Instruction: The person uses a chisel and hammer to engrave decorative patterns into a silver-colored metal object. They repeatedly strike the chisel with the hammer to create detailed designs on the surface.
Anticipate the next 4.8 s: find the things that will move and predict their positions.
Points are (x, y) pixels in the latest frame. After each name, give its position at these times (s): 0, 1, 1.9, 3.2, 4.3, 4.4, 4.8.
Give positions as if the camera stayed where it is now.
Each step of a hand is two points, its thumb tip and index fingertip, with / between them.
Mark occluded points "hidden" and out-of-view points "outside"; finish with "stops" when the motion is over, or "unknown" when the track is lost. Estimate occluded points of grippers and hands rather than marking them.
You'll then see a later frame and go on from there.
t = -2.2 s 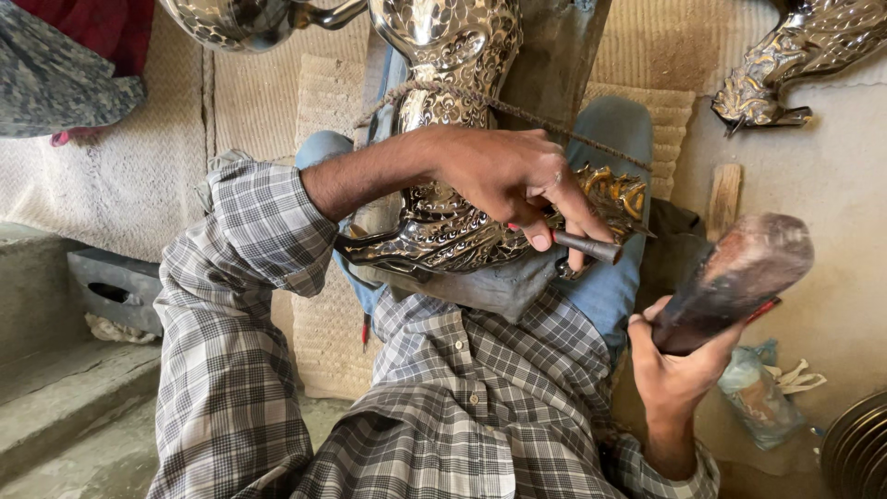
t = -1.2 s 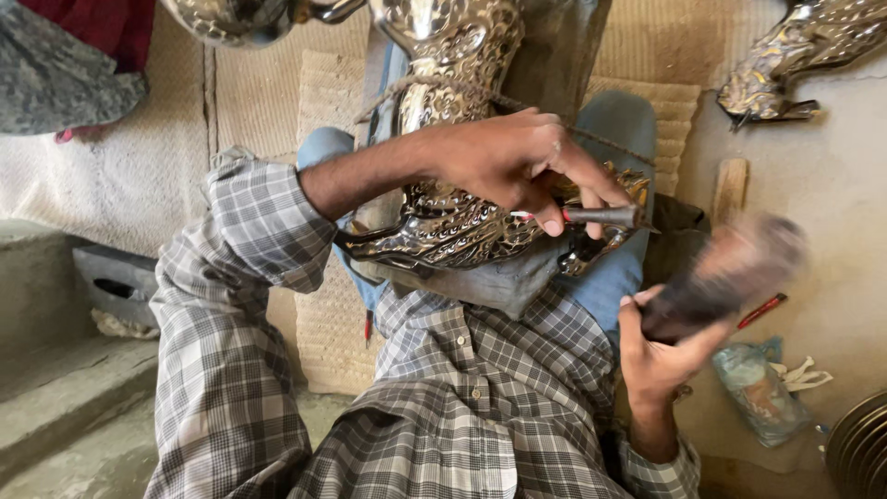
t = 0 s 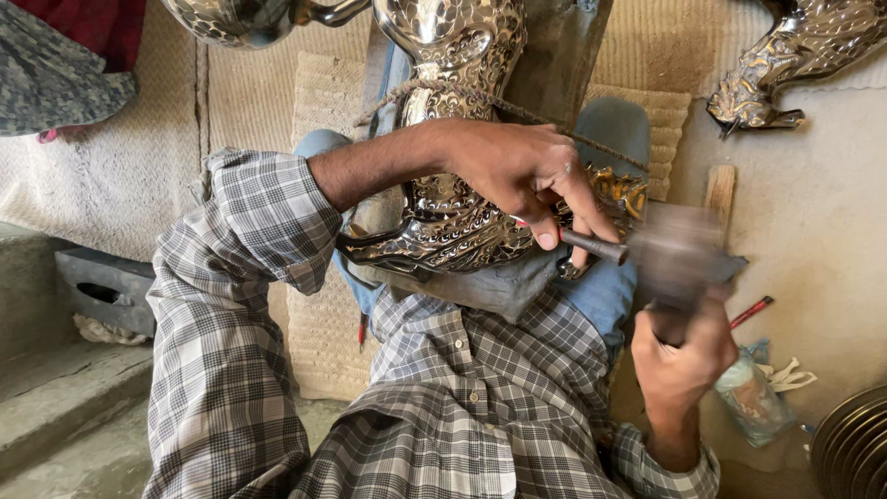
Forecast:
steel chisel with red band: (579, 241) (574, 241) (604, 173) (568, 182) (563, 192) (565, 189) (569, 188)
dark wooden mallet: (679, 270) (671, 281) (729, 340) (732, 163) (660, 168) (679, 163) (707, 153)
left hand: (551, 256)/(622, 252) (552, 253)/(616, 250) (593, 206)/(630, 153) (556, 214)/(558, 169) (558, 210)/(558, 179) (558, 207)/(563, 172) (562, 209)/(564, 175)
right hand: (644, 303)/(719, 288) (676, 306)/(749, 279) (627, 288)/(717, 281) (739, 249)/(788, 149) (740, 240)/(749, 139) (737, 236)/(763, 128) (744, 242)/(780, 138)

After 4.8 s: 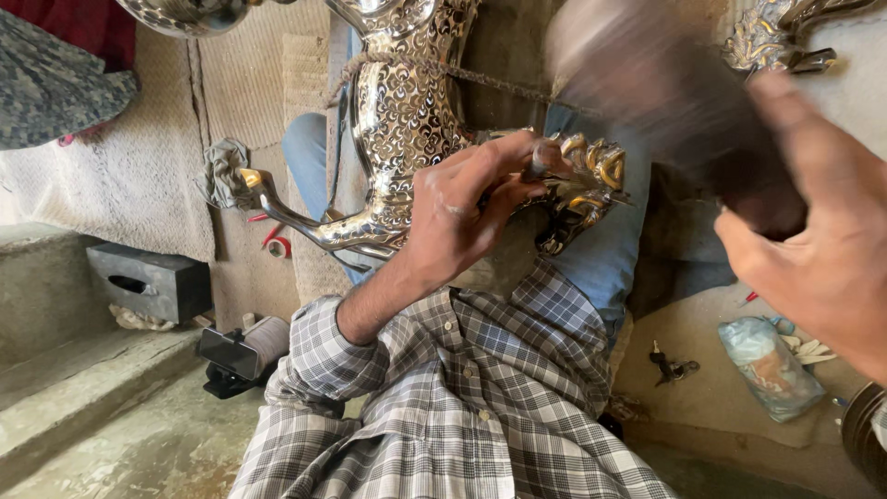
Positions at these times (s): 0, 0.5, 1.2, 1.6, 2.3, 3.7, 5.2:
steel chisel with red band: (538, 162) (542, 164) (549, 166) (579, 167) (593, 177) stops
dark wooden mallet: (686, 111) (635, 159) (762, 112) (724, 165) (776, 188) (706, 180) (805, 211)
left hand: (533, 186)/(530, 149) (536, 188)/(539, 159) (532, 190)/(537, 152) (563, 173)/(584, 148) (569, 201)/(600, 155) (578, 198)/(604, 159) (575, 202)/(617, 156)
right hand: (737, 209)/(764, 87) (739, 212)/(745, 87) (747, 202)/(766, 88) (721, 221)/(785, 153) (710, 252)/(808, 190) (721, 241)/(778, 176) (707, 242)/(800, 183)

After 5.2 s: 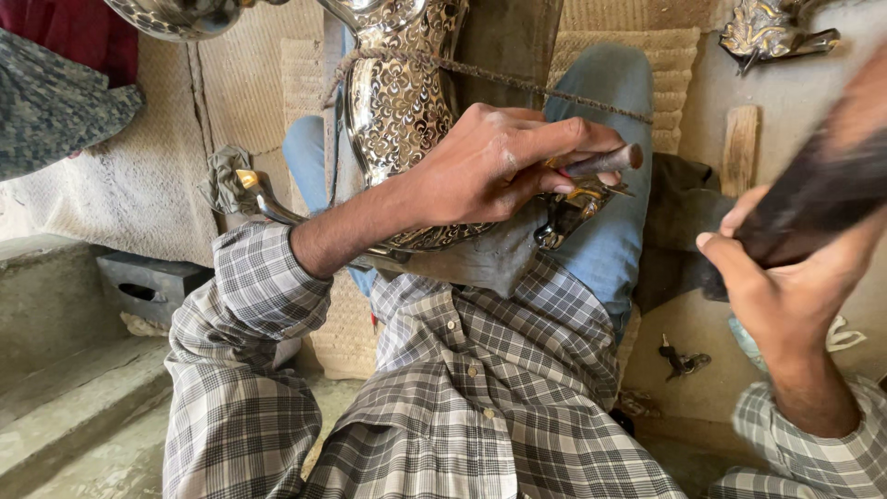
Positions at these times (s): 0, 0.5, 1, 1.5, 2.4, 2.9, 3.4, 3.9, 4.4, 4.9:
steel chisel with red band: (596, 164) (606, 144) (618, 176) (625, 154) (628, 162) (628, 163) (631, 165) (568, 135) (598, 196) (602, 201)
dark wooden mallet: (818, 187) (754, 239) (796, 296) (766, 197) (728, 179) (808, 178) (770, 190) (763, 276) (774, 274) (669, 224)
left hand: (573, 189)/(613, 138) (586, 171)/(624, 118) (587, 197)/(642, 153) (599, 183)/(648, 130) (597, 183)/(649, 140) (595, 180)/(650, 142) (599, 187)/(654, 143) (551, 168)/(593, 109) (572, 211)/(620, 176) (575, 216)/(634, 180)
right hand: (715, 225)/(812, 158) (639, 249)/(737, 222) (717, 267)/(875, 276) (705, 259)/(789, 214) (719, 238)/(828, 182) (712, 246)/(855, 169) (717, 242)/(809, 186) (639, 269)/(740, 251) (657, 287)/(743, 263) (661, 288)/(747, 259)

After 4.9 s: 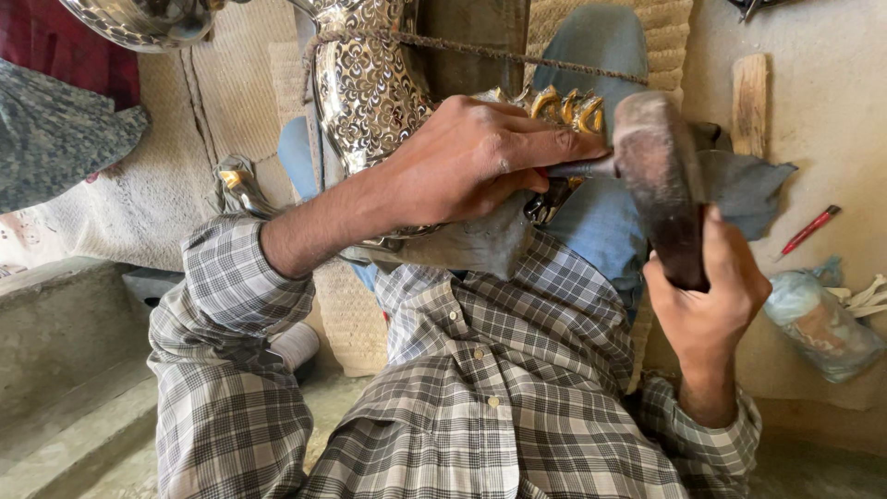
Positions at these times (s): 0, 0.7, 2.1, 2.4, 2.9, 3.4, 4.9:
steel chisel with red band: (578, 168) (577, 161) (580, 163) (589, 163) (568, 160) (572, 211) (570, 218)
dark wooden mallet: (663, 187) (677, 179) (677, 166) (767, 159) (767, 260) (785, 382) (690, 244)
left hand: (553, 188)/(608, 141) (550, 183)/(600, 136) (560, 183)/(609, 136) (550, 187)/(611, 141) (546, 187)/(587, 130) (544, 222)/(609, 209) (551, 224)/(607, 223)
right hand: (663, 257)/(746, 216) (668, 244)/(779, 187) (681, 224)/(773, 163) (677, 226)/(790, 163) (632, 256)/(712, 245) (679, 292)/(801, 302) (686, 267)/(745, 251)

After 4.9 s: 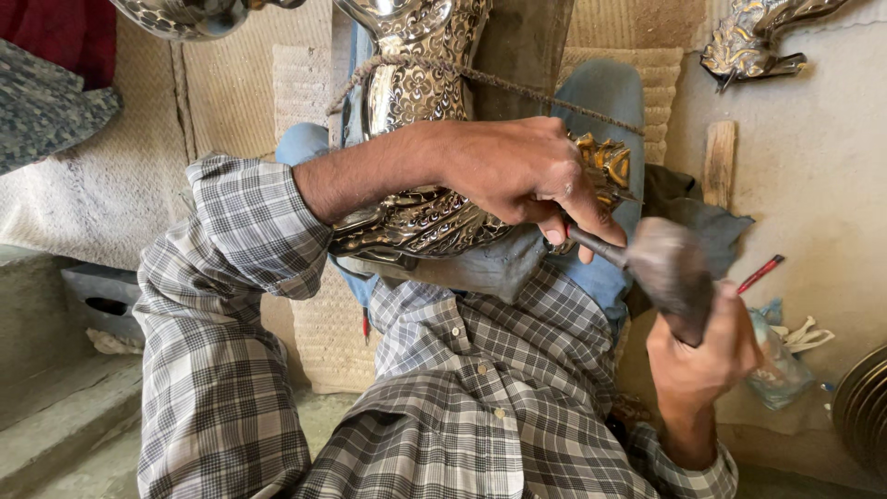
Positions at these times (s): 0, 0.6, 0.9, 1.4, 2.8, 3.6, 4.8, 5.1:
steel chisel with red band: (593, 243) (607, 230) (607, 226) (607, 219) (582, 191) (583, 198) (579, 200) (577, 202)
dark wooden mallet: (675, 277) (775, 349) (689, 264) (750, 290) (755, 250) (782, 216) (784, 210) (696, 222)
left hand: (575, 246)/(626, 250) (578, 241)/(640, 223) (582, 214)/(637, 218) (579, 230)/(635, 207) (557, 213)/(601, 171) (562, 210)/(606, 178) (548, 208)/(599, 180) (552, 220)/(604, 186)
right hand: (670, 297)/(722, 286) (687, 306)/(733, 306) (654, 295)/(720, 271) (637, 289)/(735, 291) (648, 282)/(725, 257) (697, 265)/(757, 220) (711, 257)/(754, 229) (713, 263)/(774, 220)

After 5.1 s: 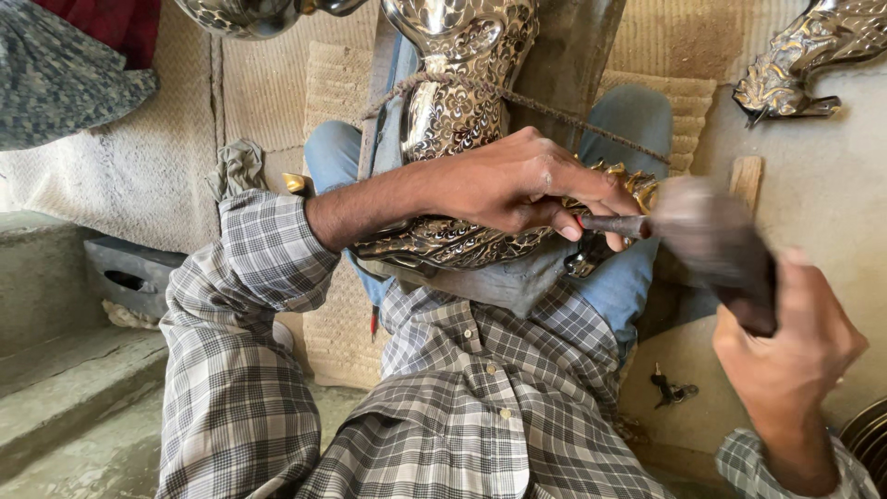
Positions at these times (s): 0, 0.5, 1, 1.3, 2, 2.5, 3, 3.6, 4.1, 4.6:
steel chisel with red band: (610, 223) (612, 216) (573, 154) (573, 185) (587, 189) (589, 190) (591, 190) (590, 190) (594, 180) (584, 166)
dark wooden mallet: (721, 252) (830, 277) (784, 274) (745, 208) (782, 164) (684, 188) (779, 154) (780, 163) (841, 193) (757, 200)
left hand: (582, 238)/(640, 210) (581, 218)/(641, 196) (574, 179)/(593, 133) (557, 213)/(583, 164) (563, 205)/(601, 166) (563, 208)/(607, 170) (567, 210)/(610, 168) (569, 213)/(607, 169) (572, 206)/(605, 163) (573, 198)/(600, 146)
right hand: (733, 294)/(802, 258) (735, 292)/(770, 278) (669, 277)/(765, 256) (649, 272)/(719, 237) (712, 253)/(765, 183) (703, 256)/(766, 170) (706, 250)/(767, 170) (716, 252)/(769, 166) (723, 237)/(834, 175) (698, 259)/(777, 204)

